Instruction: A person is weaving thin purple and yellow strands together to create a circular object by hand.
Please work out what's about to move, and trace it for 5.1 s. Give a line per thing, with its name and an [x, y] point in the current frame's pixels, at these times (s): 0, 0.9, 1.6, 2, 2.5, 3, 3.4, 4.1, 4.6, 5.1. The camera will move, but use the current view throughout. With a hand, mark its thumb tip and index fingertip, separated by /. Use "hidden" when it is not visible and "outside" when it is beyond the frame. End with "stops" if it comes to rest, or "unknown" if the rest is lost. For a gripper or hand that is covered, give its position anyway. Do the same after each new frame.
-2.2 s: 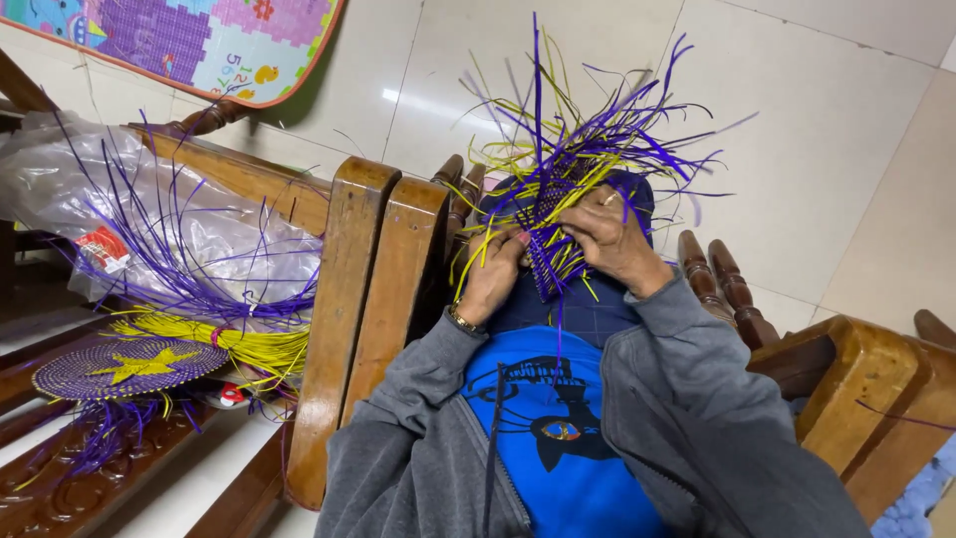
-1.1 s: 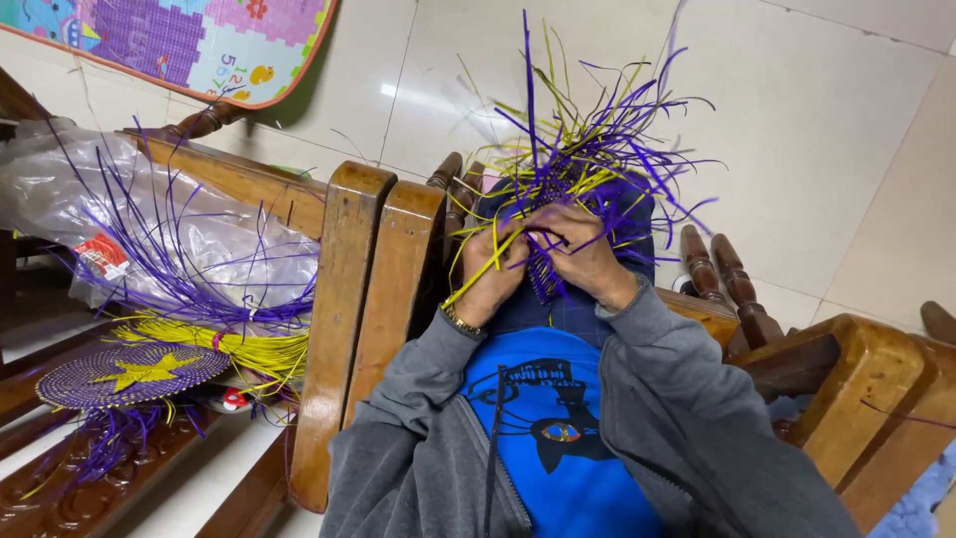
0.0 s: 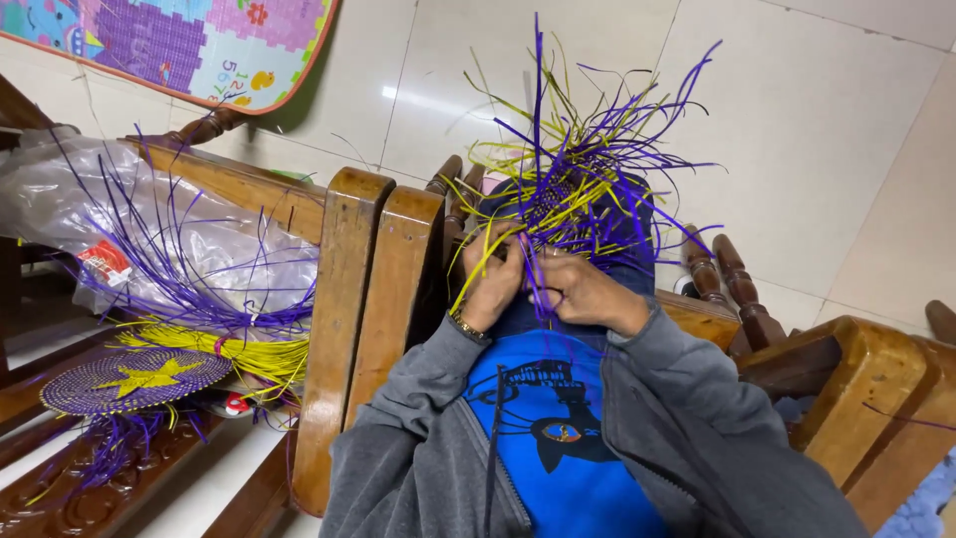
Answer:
left hand: [515, 234]/[519, 225] [519, 234]/[520, 242] [517, 230]/[511, 235] [504, 225]/[500, 238] [518, 238]/[525, 239] [526, 237]/[528, 232] [523, 235]/[531, 237] [519, 233]/[525, 233] stops
right hand: [536, 288]/[538, 294] [519, 313]/[510, 284] [540, 257]/[523, 259] [522, 228]/[519, 233] [556, 213]/[563, 226] [530, 232]/[533, 223] [553, 223]/[539, 223] [535, 251]/[523, 245] [530, 229]/[524, 223] [549, 248]/[527, 240]

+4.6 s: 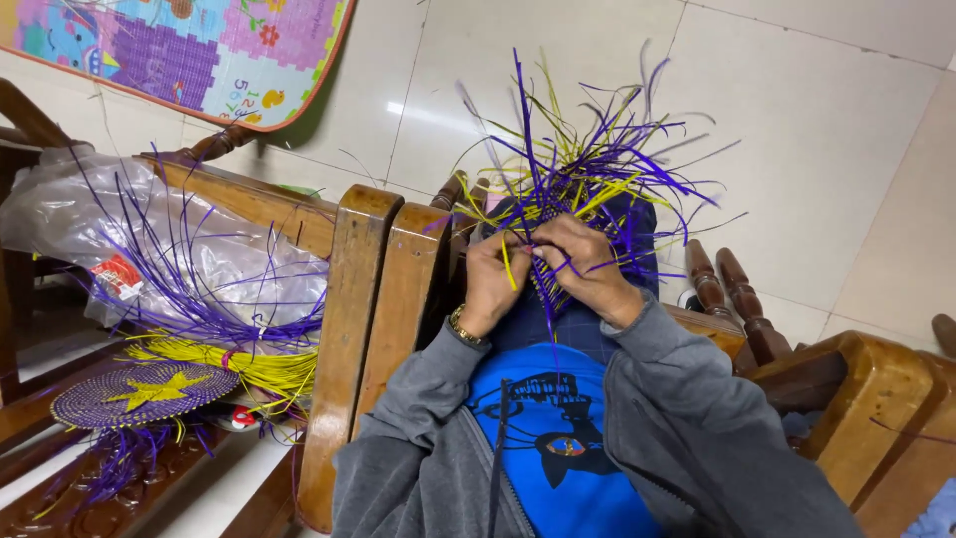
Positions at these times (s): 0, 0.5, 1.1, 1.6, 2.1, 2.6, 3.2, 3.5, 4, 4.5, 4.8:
left hand: [527, 250]/[533, 245] [528, 246]/[531, 245] [525, 248]/[527, 245] [531, 249]/[524, 245] [527, 246]/[529, 232] [521, 242]/[531, 254] [520, 233]/[516, 241] [507, 232]/[512, 244] [530, 244]/[535, 245] [528, 247]/[539, 251] [524, 245]/[531, 240]
right hand: [536, 244]/[530, 239] [555, 263]/[532, 255] [545, 236]/[539, 231] [549, 290]/[535, 299] [537, 243]/[527, 232] [559, 245]/[549, 236] [546, 255]/[525, 254] [529, 239]/[524, 243] [545, 235]/[550, 240] [556, 243]/[550, 241] [540, 254]/[538, 242]

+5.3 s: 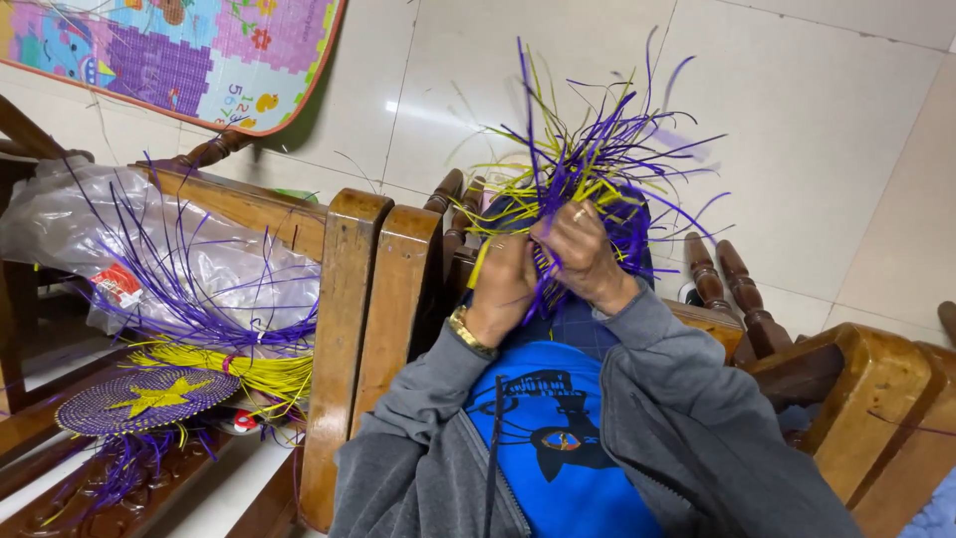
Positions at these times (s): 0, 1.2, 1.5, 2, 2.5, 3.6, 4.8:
left hand: [530, 239]/[533, 238] [520, 240]/[528, 232] [522, 231]/[527, 231] [530, 233]/[527, 231] [525, 237]/[532, 219] [506, 225]/[508, 238] [525, 238]/[533, 241]
right hand: [538, 234]/[532, 236] [543, 228]/[538, 218] [533, 247]/[533, 247] [537, 236]/[541, 230] [537, 240]/[534, 233] [533, 247]/[522, 242] [561, 225]/[554, 224]

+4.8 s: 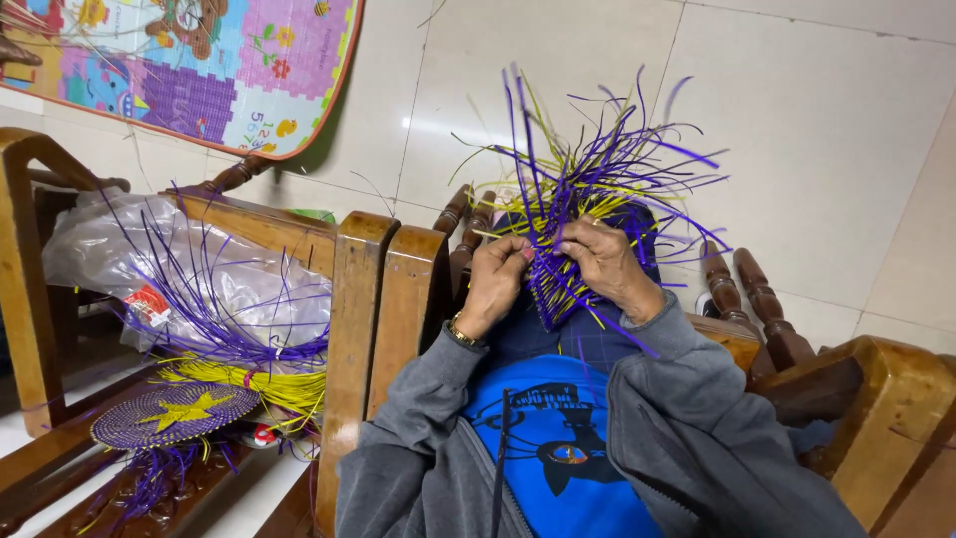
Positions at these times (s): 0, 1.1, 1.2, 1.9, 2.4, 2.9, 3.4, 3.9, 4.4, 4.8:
unfinished purple and yellow weaving with loose strands: [559, 224] [555, 218] [560, 212] [562, 219] [559, 232] [558, 268] [566, 260] [553, 239] [541, 259] [542, 249]
left hand: [527, 254]/[535, 257] [522, 247]/[529, 241] [523, 248]/[532, 242] [527, 252]/[534, 247] [525, 248]/[527, 261] [529, 296]/[526, 311] [524, 294]/[528, 305] [517, 286]/[526, 285] [522, 284]/[528, 295] [526, 283]/[524, 275]
right hand: [560, 242]/[554, 241] [538, 239]/[537, 234] [538, 243]/[532, 236] [545, 241]/[546, 238] [533, 306]/[529, 300] [549, 341]/[534, 335] [528, 319]/[525, 309] [475, 278]/[517, 232] [471, 211]/[478, 179] [582, 163]/[606, 125]

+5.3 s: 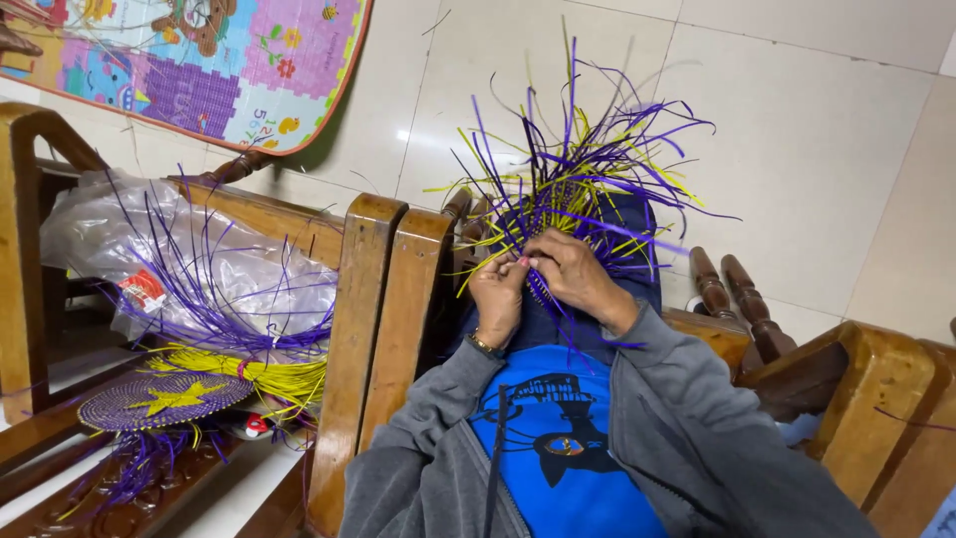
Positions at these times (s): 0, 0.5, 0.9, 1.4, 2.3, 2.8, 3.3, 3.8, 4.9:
left hand: [524, 261]/[518, 256] [518, 260]/[512, 254] [531, 259]/[521, 265] [520, 267]/[526, 271] [527, 268]/[534, 268] stops
right hand: [532, 258]/[520, 249] [528, 257]/[525, 258] [497, 325]/[489, 332] [523, 256]/[522, 253] [548, 240]/[564, 251] [537, 257]/[541, 245] [551, 252]/[545, 252] [529, 268]/[528, 258] [548, 273]/[534, 271]

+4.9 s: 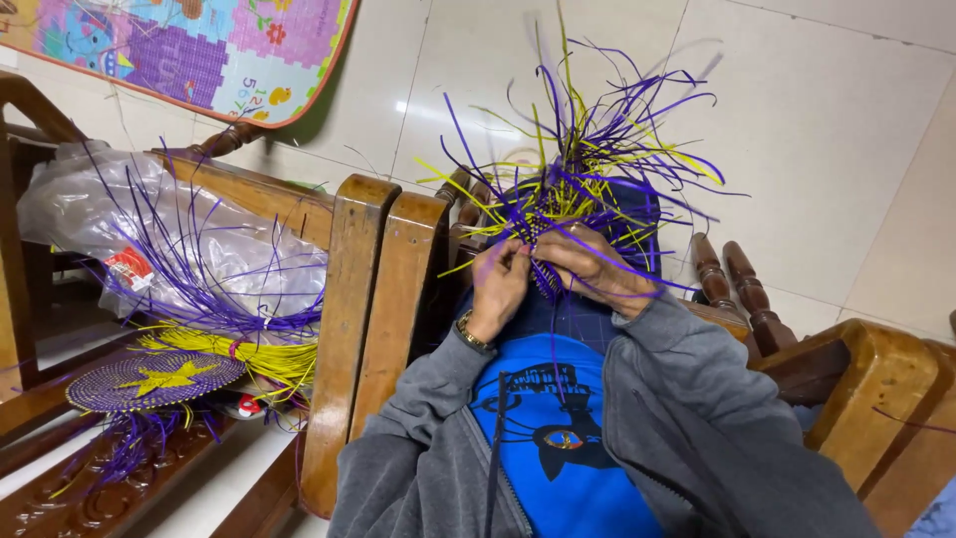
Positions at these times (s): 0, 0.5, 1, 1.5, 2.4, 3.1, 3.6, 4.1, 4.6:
right hand: [546, 260]/[530, 257] [536, 250]/[522, 248] [538, 258]/[534, 261] [537, 240]/[522, 237] [518, 301]/[516, 287] [585, 250]/[617, 237] [545, 254]/[553, 239] [528, 256]/[541, 253] [537, 254]/[544, 266]

